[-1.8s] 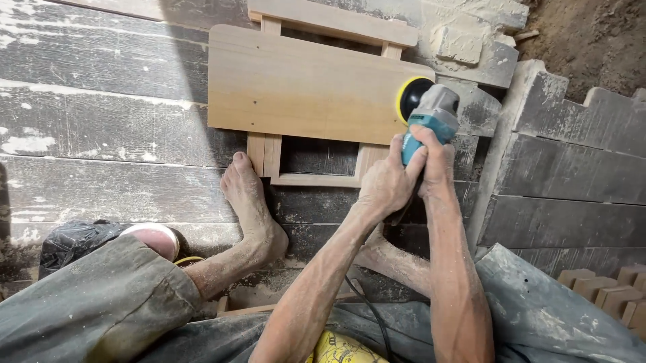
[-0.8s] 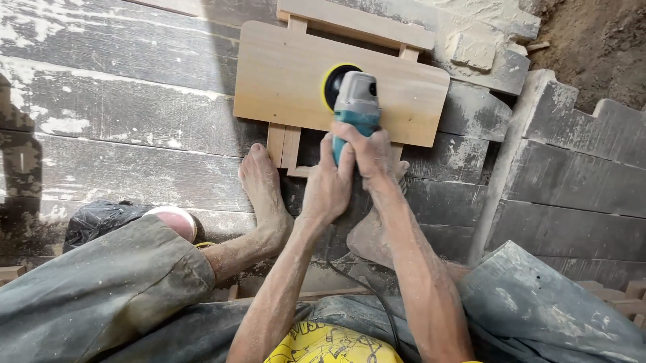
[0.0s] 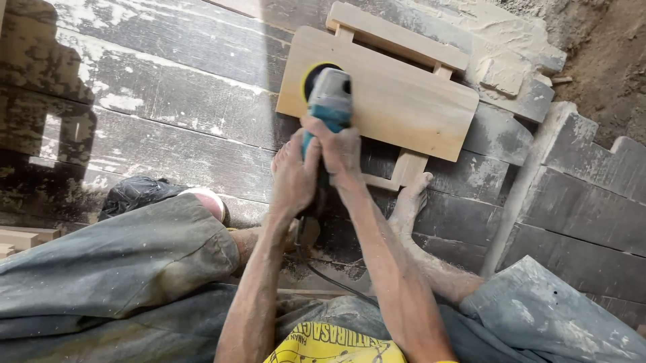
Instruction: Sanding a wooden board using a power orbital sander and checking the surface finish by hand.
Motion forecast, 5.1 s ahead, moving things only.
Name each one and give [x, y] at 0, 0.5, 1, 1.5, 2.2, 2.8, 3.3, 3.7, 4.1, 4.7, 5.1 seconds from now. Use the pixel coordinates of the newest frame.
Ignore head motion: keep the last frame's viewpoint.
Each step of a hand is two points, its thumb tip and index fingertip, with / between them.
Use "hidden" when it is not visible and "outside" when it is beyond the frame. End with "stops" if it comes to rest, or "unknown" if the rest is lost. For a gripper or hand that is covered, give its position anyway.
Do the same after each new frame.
teal power sander with yellow disc: [327, 116] [402, 138] [453, 150] [292, 134] [445, 141] [349, 79] [517, 134] [540, 150] [596, 166] [595, 170] [515, 161]
folding wooden stool: [378, 95] [378, 95] [378, 95] [378, 95] [378, 95] [378, 95] [378, 95] [383, 93] [457, 65] [402, 96] [384, 96]
left hand: [321, 142]/[312, 135] [400, 163]/[386, 151] [449, 169]/[428, 160] [286, 159]/[287, 155] [428, 172]/[441, 154] [348, 98]/[339, 103] [509, 136]/[483, 133] [392, 47]/[402, 24] outside [366, 137]/[365, 150] [348, 136]/[346, 155]
right hand: [304, 113]/[312, 127] [378, 135]/[390, 144] [441, 143]/[438, 155] [269, 143]/[287, 144] [430, 131]/[428, 149] [333, 72]/[334, 104] [519, 117]/[507, 128] [562, 139]/[535, 132] [635, 159]/[595, 141] [641, 166]/[601, 141] [532, 146]/[509, 148]

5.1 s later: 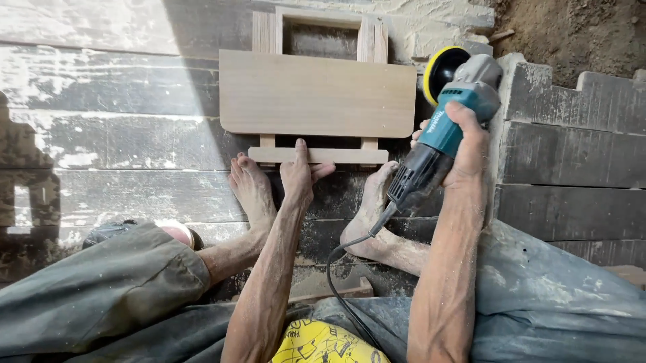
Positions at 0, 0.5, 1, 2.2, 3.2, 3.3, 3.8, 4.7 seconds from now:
teal power sander with yellow disc: [446, 123] [362, 145] [252, 147] [437, 145] [369, 138] [398, 139] [296, 134] [420, 118]
left hand: [297, 140]/[308, 159] [359, 159]/[356, 157] [241, 162]/[242, 160] [431, 171]/[434, 154] [364, 152]/[360, 157] [395, 153]/[388, 158] [279, 152]/[285, 152] [416, 122]/[408, 139]
right hand: [452, 104]/[441, 113] [339, 143]/[356, 153] [232, 153]/[255, 156] [423, 136]/[430, 152] [345, 140]/[362, 142] [376, 134]/[393, 132] [272, 133]/[292, 143] [407, 102]/[409, 119]

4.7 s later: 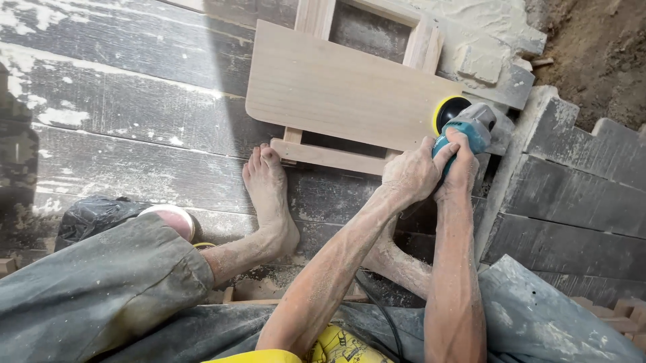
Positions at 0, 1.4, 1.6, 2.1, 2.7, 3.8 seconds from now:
teal power sander with yellow disc: [456, 139] [371, 88] [258, 63] [252, 61] [437, 118] [356, 96]
left hand: [454, 146]/[433, 155] [368, 97]/[357, 113] [231, 78]/[249, 94] [232, 79]/[245, 96] [432, 130]/[412, 137] [355, 113]/[353, 124]
right hand: [450, 122]/[442, 136] [353, 77]/[356, 92] [242, 55]/[266, 82] [229, 59]/[249, 86] [415, 99]/[420, 118] [325, 95]/[340, 102]

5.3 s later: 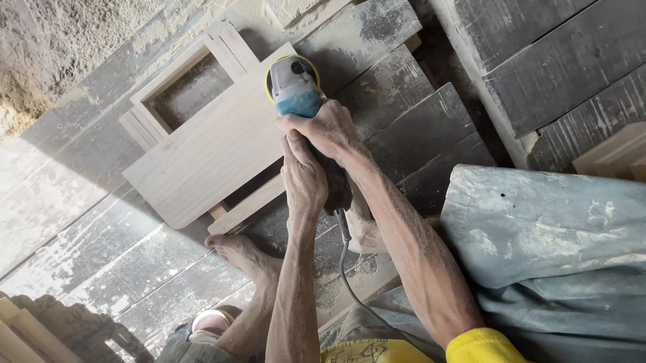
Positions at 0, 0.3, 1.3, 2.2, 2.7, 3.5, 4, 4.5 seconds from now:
teal power sander with yellow disc: [303, 109] [312, 110] [213, 216] [344, 138] [165, 261] [327, 122] [153, 264] [184, 254]
left hand: [294, 130]/[309, 140] [299, 138]/[313, 142] [208, 250]/[227, 232] [343, 163]/[351, 163] [162, 290]/[196, 272] [337, 155]/[330, 126] [153, 289]/[185, 268] [176, 283]/[208, 265]
right hand: [275, 125]/[303, 119] [280, 131]/[307, 127] [199, 238]/[225, 218] [320, 140]/[349, 139] [145, 289]/[177, 266] [306, 125]/[327, 133] [122, 286]/[170, 258] [173, 275]/[201, 269]

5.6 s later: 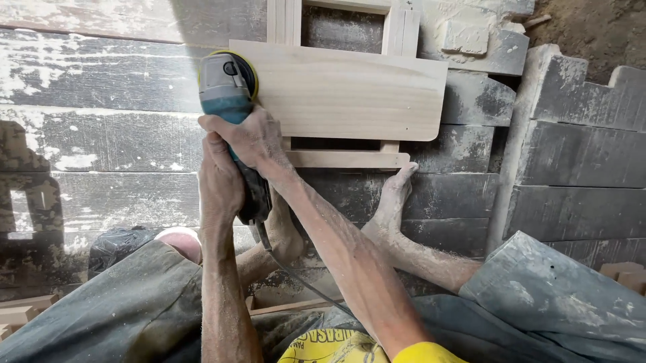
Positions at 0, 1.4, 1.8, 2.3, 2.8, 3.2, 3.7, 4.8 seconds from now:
teal power sander with yellow disc: [230, 111] [254, 69] [444, 90] [510, 138] [600, 245] outside [643, 343] [482, 174]
left hand: [212, 128]/[236, 144] [233, 92]/[254, 108] [431, 106]/[414, 122] [463, 178]/[455, 174] [463, 273]/[471, 223] [497, 354]/[509, 281] outside/[519, 297] [419, 214]/[422, 175]
right hand: [205, 123]/[227, 119] [216, 78]/[253, 83] [411, 88]/[419, 105] [529, 120]/[511, 107] [616, 218]/[566, 166] outside/[624, 241] outside/[611, 243] [450, 168]/[452, 165]

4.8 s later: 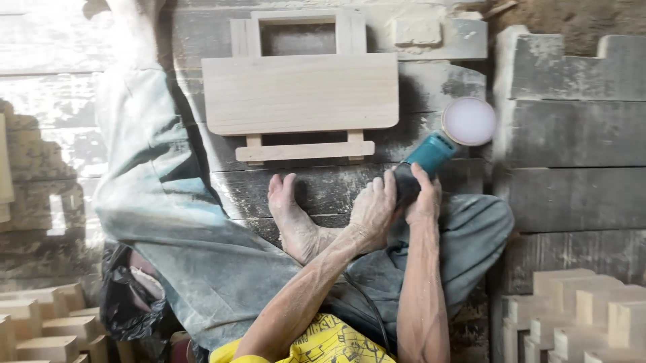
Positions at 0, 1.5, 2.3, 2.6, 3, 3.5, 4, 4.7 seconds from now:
teal power sander with yellow disc: [429, 156] [413, 149] [482, 161] [482, 161] [482, 161] hidden hidden hidden
folding wooden stool: [301, 93] [303, 94] [329, 132] [327, 199] [366, 219] [367, 178] [374, 171] [320, 156]
left hand: [396, 210]/[385, 170] [298, 40]/[295, 17] [301, 108]/[300, 93] [296, 100]/[288, 78] [326, 127]/[302, 104] [282, 119]/[288, 132] [283, 122]/[293, 143] [197, 74]/[211, 99]
right hand: [414, 161]/[423, 161] [406, 169]/[418, 185] [347, 140]/[336, 133] [427, 223]/[416, 196] [444, 225]/[455, 189] [439, 223]/[455, 184] [447, 217]/[441, 194] [463, 218]/[454, 200]

